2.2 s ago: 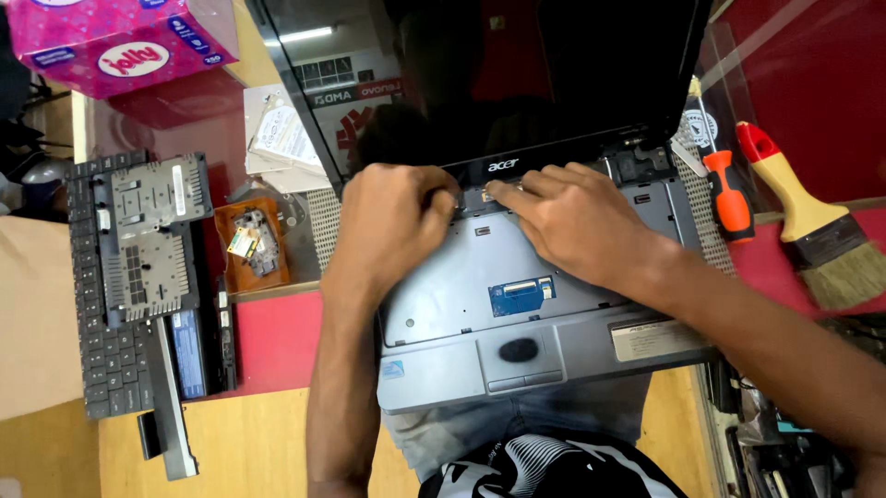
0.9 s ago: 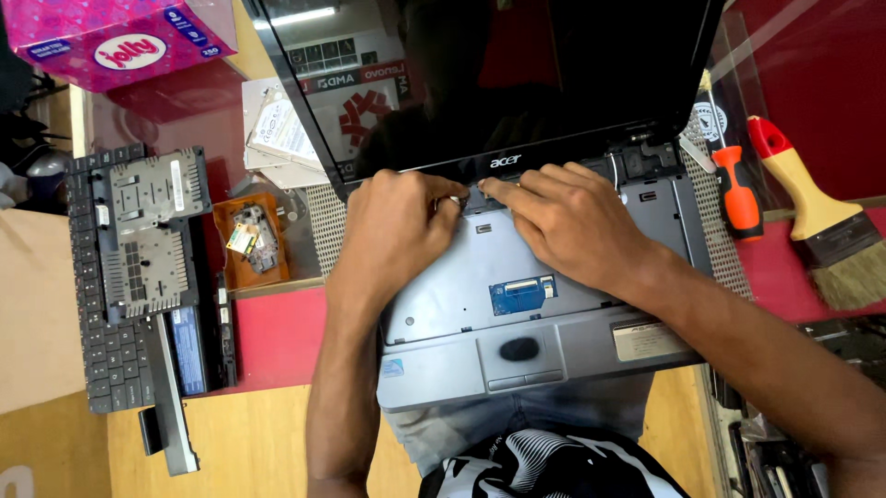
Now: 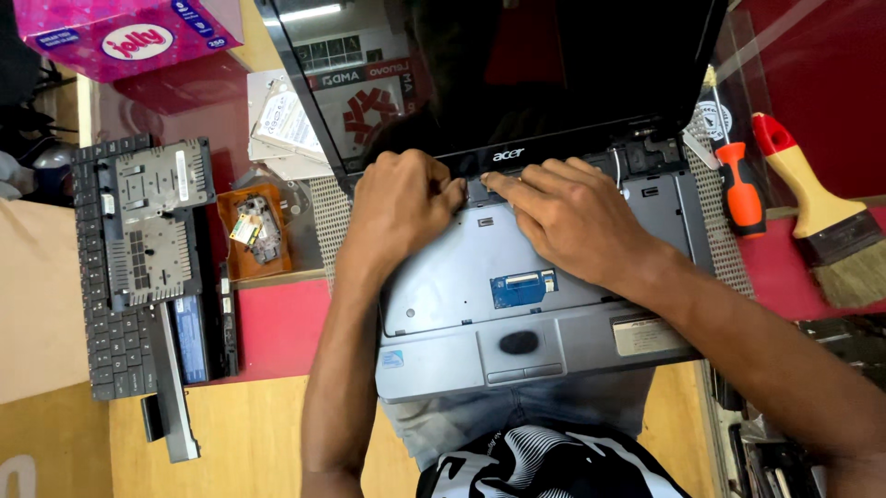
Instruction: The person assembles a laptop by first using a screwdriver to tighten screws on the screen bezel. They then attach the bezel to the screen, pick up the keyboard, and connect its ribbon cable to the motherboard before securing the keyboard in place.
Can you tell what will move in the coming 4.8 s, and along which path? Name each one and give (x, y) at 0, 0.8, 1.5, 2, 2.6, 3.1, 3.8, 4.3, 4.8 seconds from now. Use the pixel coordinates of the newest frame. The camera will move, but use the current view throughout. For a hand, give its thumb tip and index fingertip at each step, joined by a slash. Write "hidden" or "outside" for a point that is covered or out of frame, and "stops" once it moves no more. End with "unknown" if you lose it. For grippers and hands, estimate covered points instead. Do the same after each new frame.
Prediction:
grey vented laptop bottom cover: (154, 219) (154, 219) (154, 219) (154, 219) (154, 219) (154, 219) (177, 201) (187, 181) (265, 184)
left hand: (458, 192)/(440, 219) (466, 194)/(463, 221) unknown
right hand: (518, 206)/(492, 189) (519, 213)/(495, 195) (522, 216)/(489, 182) (548, 251)/(519, 220) (580, 304)/(565, 278) (581, 311)/(561, 278) stops

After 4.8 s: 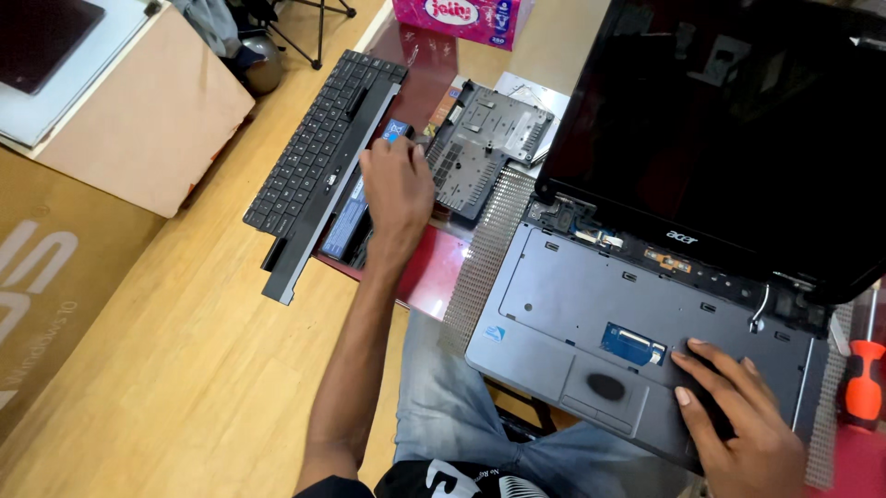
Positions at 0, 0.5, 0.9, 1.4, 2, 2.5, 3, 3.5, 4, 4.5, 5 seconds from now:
long black hinge cover strip: (332, 180) (336, 178) (339, 177) (346, 113) (655, 261) (681, 257) (673, 288) (692, 265) (696, 265) (699, 266) (678, 266)
left hand: (420, 155)/(419, 159) (339, 199)/(319, 189) (332, 195)/(321, 198) (311, 182)/(315, 176) (604, 269)/(641, 256) (647, 250)/(672, 241) (524, 240)/(516, 229) (535, 230)/(531, 204) (544, 226)/(547, 208) (580, 207)/(546, 167) (577, 213)/(562, 185)
right hand: (688, 396)/(686, 359) (686, 397)/(685, 357) (686, 402)/(685, 359) (692, 401)/(687, 360) (798, 401)/(804, 369) (808, 353)/(822, 310) (806, 339)/(839, 314) (821, 342)/(855, 324) (815, 346)/(861, 328) (832, 348)/(862, 323) outside

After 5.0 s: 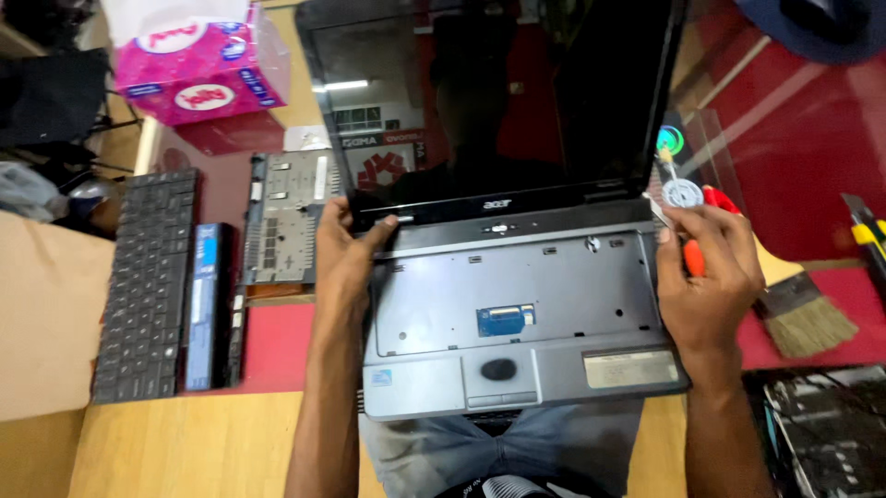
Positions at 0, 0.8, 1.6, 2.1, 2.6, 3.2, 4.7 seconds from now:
long black hinge cover strip: (498, 230) (502, 228) (500, 225) (503, 224) (502, 221) (491, 234) (515, 219)
left hand: (395, 227)/(370, 209) (398, 227)/(368, 205) (395, 226)/(370, 210) (406, 228)/(372, 205) (423, 230)/(361, 200) (408, 238)/(344, 201) (456, 264)/(466, 232)
right hand: (675, 233)/(671, 216) (603, 248)/(617, 200) (620, 235)/(627, 191) (614, 233)/(605, 204) (609, 236)/(599, 213) (696, 398)/(675, 379) (510, 310)/(515, 313)

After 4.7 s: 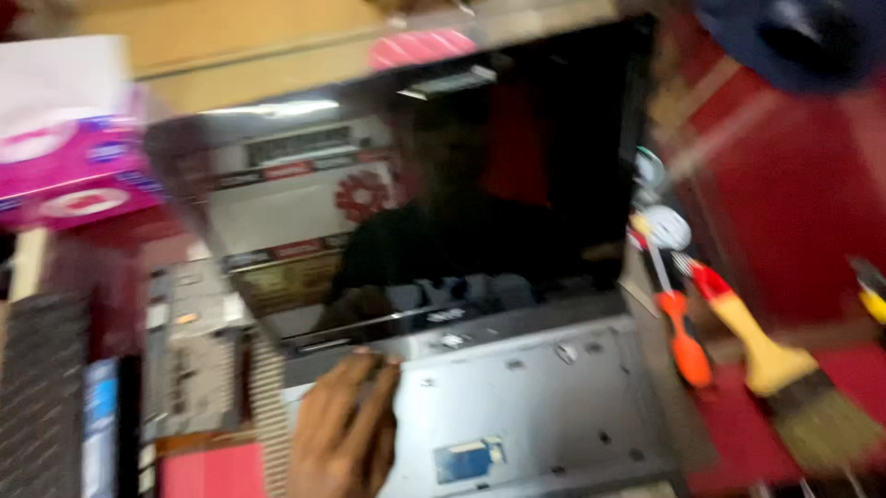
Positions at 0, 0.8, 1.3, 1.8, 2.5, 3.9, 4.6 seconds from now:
long black hinge cover strip: (454, 340) (425, 343) (404, 353) (436, 349) (439, 348) (440, 347) (430, 348)
left hand: (386, 416)/(393, 373) (372, 399)/(376, 364) (349, 401)/(356, 380) (391, 411)/(390, 370) (424, 433)/(386, 370) (378, 437)/(352, 388) (321, 449)/(329, 398)
right hand: (483, 363)/(490, 362) (498, 378)/(498, 390) (513, 403)/(505, 433) outside (542, 387)/(525, 333) (552, 357)/(539, 324) (433, 407)/(383, 383)

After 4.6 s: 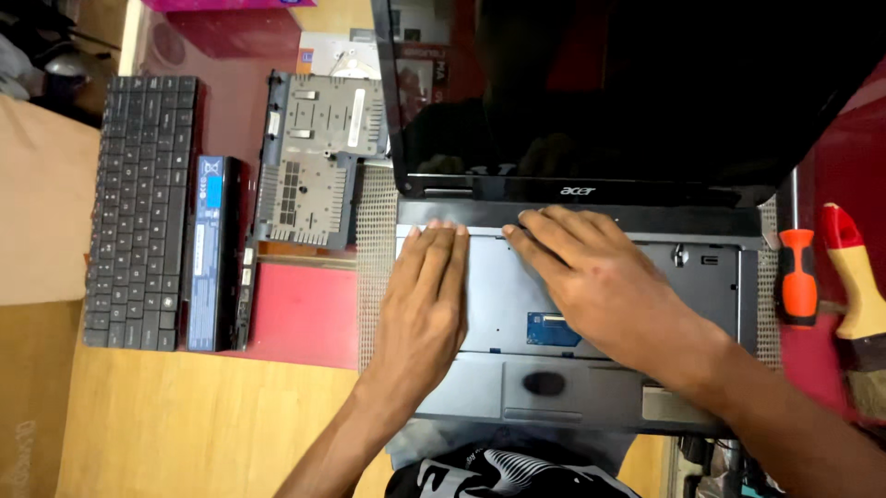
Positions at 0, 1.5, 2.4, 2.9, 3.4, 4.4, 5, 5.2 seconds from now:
left hand: (446, 278)/(465, 236) (438, 280)/(448, 246) (403, 233)/(396, 228) (423, 222)/(402, 205) (423, 230)/(396, 208) (420, 227)/(393, 207) (418, 225)/(395, 202) (409, 227)/(395, 200)
right hand: (551, 275)/(512, 239) (469, 242)/(465, 247) (477, 250)/(484, 248) (609, 229)/(598, 203) (657, 44)/outside (725, 223)/(723, 190) (732, 211)/(741, 200) (725, 214)/(735, 206)

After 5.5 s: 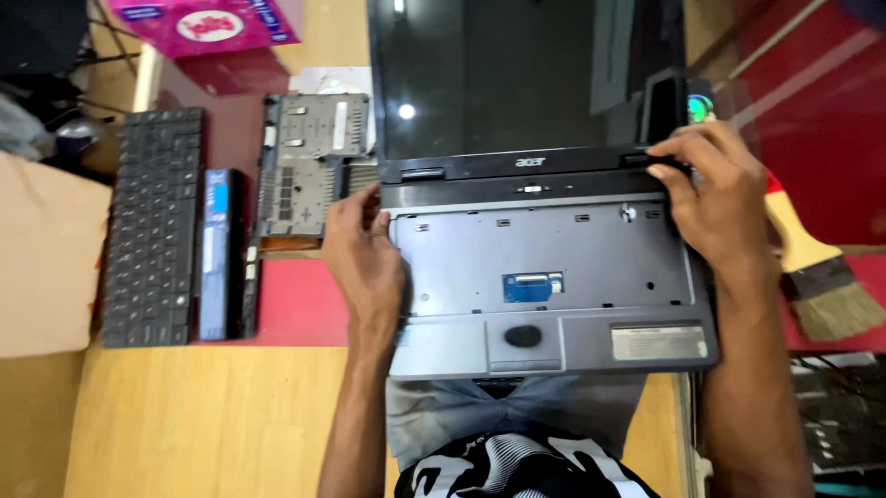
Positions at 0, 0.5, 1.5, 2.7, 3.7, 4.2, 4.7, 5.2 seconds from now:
left hand: (380, 224)/(376, 193) (390, 223)/(396, 195) (406, 232)/(421, 180) (509, 259)/(499, 204) (490, 252)/(488, 206) (485, 250)/(486, 206) (401, 201)/(368, 159) (385, 207)/(380, 164)
right hand: (651, 165)/(657, 159) (651, 169)/(652, 159) (650, 185)/(637, 170) (602, 216)/(572, 197) (640, 170)/(672, 118) (669, 189)/(684, 127) (661, 181)/(692, 120) (663, 180)/(679, 126)

